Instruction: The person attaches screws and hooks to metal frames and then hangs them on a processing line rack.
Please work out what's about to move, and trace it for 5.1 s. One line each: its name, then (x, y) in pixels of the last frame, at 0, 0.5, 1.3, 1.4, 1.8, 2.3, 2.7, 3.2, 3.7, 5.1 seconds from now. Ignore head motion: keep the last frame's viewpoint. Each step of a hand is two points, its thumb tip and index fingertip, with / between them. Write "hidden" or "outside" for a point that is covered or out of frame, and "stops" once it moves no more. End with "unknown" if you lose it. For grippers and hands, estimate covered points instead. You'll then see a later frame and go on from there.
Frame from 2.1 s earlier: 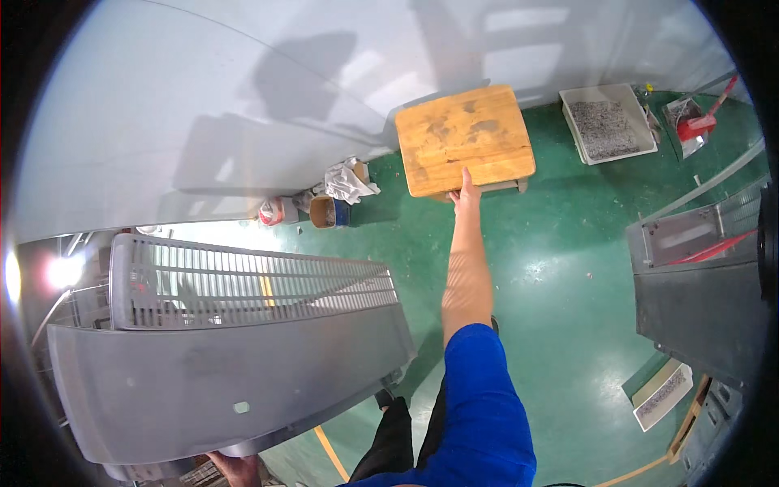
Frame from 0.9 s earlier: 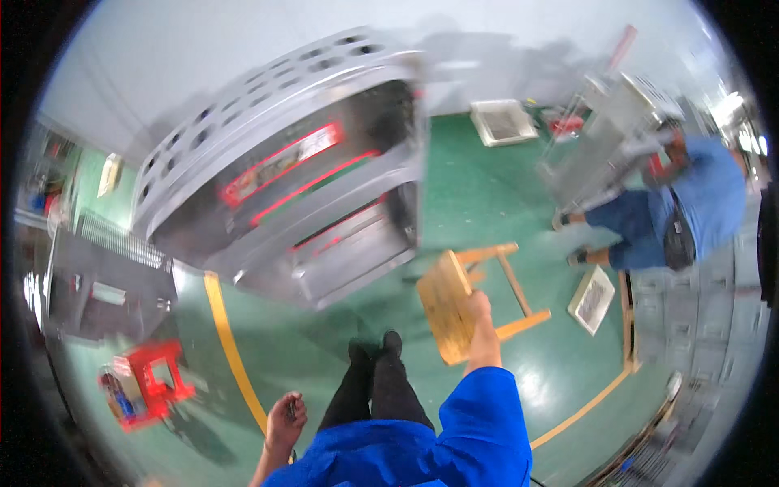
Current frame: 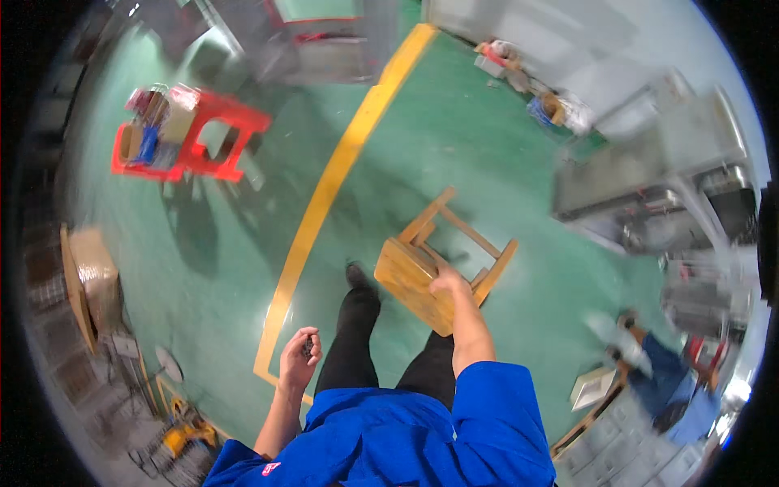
small wooden stool: (436, 268) (333, 246) (330, 229) stops
grey metal frame with perforated top: (304, 37) (304, 37) (304, 37) (304, 37) (304, 37) outside outside outside outside outside
handful of small dark screws: (307, 348) (283, 355) (282, 205) (267, 182) (174, 186) (124, 154) (127, 124) hidden hidden hidden
left hand: (308, 334)/(317, 331) (281, 340)/(288, 337) (274, 183)/(287, 178) (256, 162)/(268, 156) (162, 176)/(168, 175) (117, 144)/(122, 137) (126, 112)/(132, 106) (183, 116)/(188, 113) (184, 116)/(183, 117) (184, 94)/(184, 101)
right hand: (434, 293)/(438, 276) (320, 232)/(322, 215) (268, 146)/(273, 141) (322, 174)/(326, 177) (316, 121)/(314, 120) (272, 54)/(263, 44) (321, 41)/(328, 36) (363, 46)/(370, 43) (369, 45)/(373, 45) (324, 58)/(330, 55)

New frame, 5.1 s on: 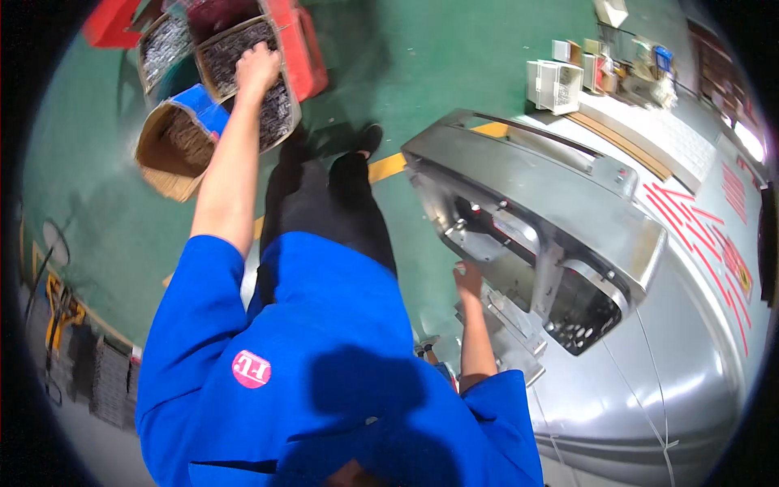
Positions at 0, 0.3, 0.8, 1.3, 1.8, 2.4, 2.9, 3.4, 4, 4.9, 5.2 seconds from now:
handful of small dark screws: hidden hidden (241, 53) (231, 46) hidden hidden hidden hidden hidden (690, 114) (684, 41)
left hand: (274, 52)/(261, 49) (266, 48)/(260, 45) (249, 28)/(245, 35) (219, 25)/(223, 30) (414, 232)/(394, 238) (525, 331)/(519, 334) (536, 310)/(529, 320) (551, 284)/(543, 297) (550, 284)/(546, 297) (686, 92)/(691, 113) (679, 22)/(685, 39)
right hand: (455, 271)/(459, 265) (435, 274)/(438, 269) (388, 286)/(391, 282) (383, 296)/(384, 293) (453, 273)/(451, 270) (485, 273)/(483, 267) (487, 280)/(483, 271) (540, 231)/(537, 226) (552, 173)/(549, 169) (659, 74)/(654, 71) (685, 41)/(682, 35)

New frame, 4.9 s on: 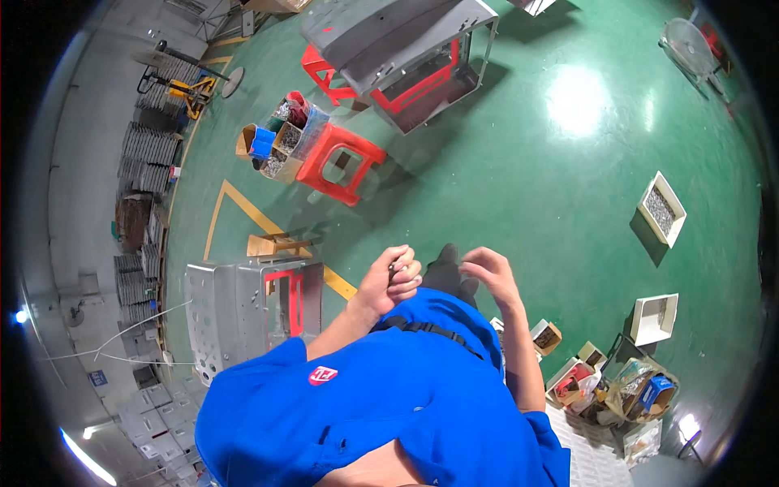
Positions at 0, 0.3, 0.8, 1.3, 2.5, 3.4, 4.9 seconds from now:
handful of small dark screws: (393, 269) (484, 198) (602, 133) (670, 130) (645, 60) outside hidden
left hand: (407, 245)/(395, 268) (490, 174)/(484, 195) (604, 116)/(604, 131) (665, 112)/(672, 128) (642, 49)/(648, 56) outside outside
right hand: (469, 269)/(469, 266) (507, 208)/(511, 203) (620, 150)/(622, 147) (684, 117)/(681, 116) (653, 53)/(651, 49) outside outside

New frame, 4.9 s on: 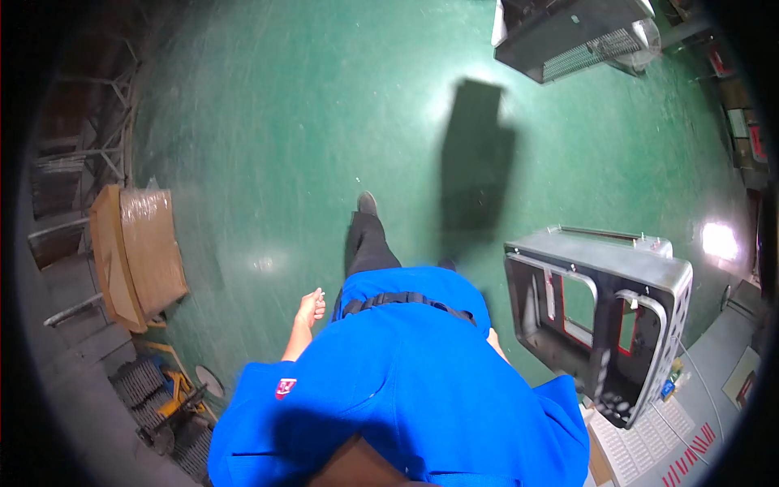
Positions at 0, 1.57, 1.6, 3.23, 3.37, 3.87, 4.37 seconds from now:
left hand: (320, 288)/(320, 299) outside/(287, 2) outside outside outside outside outside
right hand: (473, 332)/(475, 334) (402, 23)/(404, 30) (400, 18)/(402, 25) outside outside outside outside

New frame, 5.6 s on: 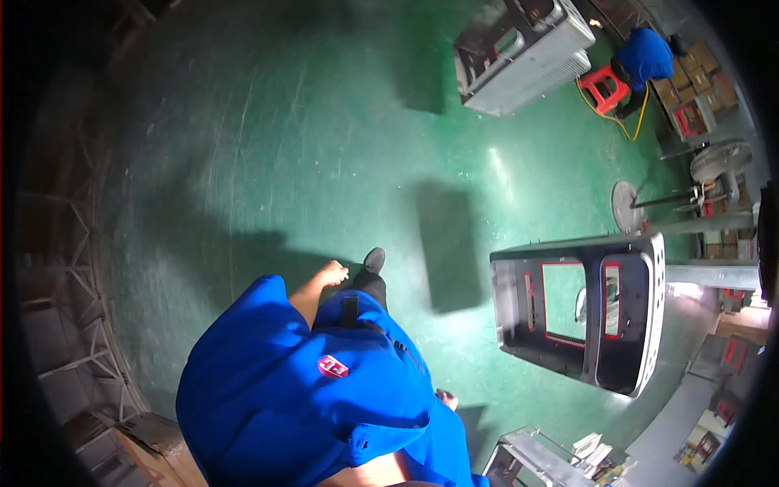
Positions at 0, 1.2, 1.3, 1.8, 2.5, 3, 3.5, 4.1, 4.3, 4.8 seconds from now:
left hand: (350, 267)/(343, 277) (397, 72)/(398, 86) (392, 67)/(394, 80) (365, 15)/(361, 22) (370, 1)/(360, 6) outside outside outside outside outside
right hand: (441, 388)/(439, 386) (397, 75)/(401, 75) (393, 66)/(396, 66) (364, 14)/(367, 16) (369, 5)/(371, 7) outside outside outside outside outside

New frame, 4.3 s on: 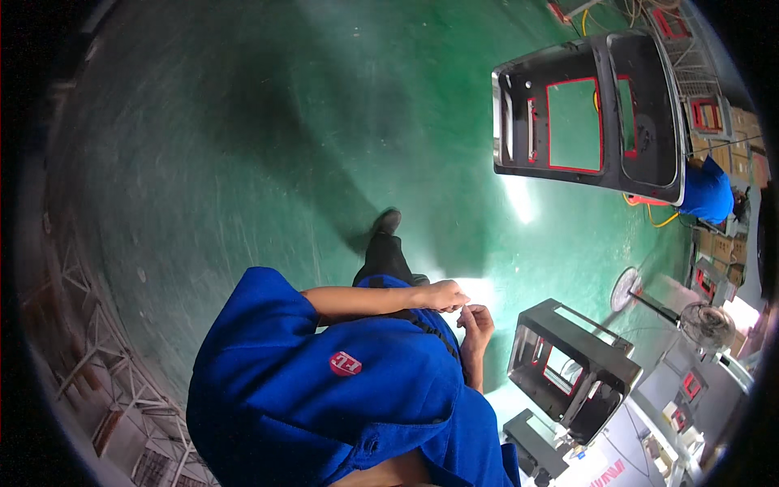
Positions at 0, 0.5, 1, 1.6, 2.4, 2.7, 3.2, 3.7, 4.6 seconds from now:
handful of small dark screws: hidden hidden hidden (315, 248) (221, 77) hidden hidden hidden hidden
left hand: (469, 299)/(456, 310) (467, 324)/(452, 333) (421, 332)/(409, 338) (330, 231)/(327, 249) (229, 62)/(226, 73) (225, 8)/(221, 19) (233, 34)/(228, 42) outside (355, 38)/(342, 30)
right hand: (466, 309)/(467, 311) (459, 331)/(460, 331) (415, 336)/(416, 336) (361, 258)/(366, 259) (320, 78)/(323, 84) (366, 36)/(370, 38) (345, 17)/(349, 18) (296, 19)/(300, 20) (232, 157)/(233, 158)

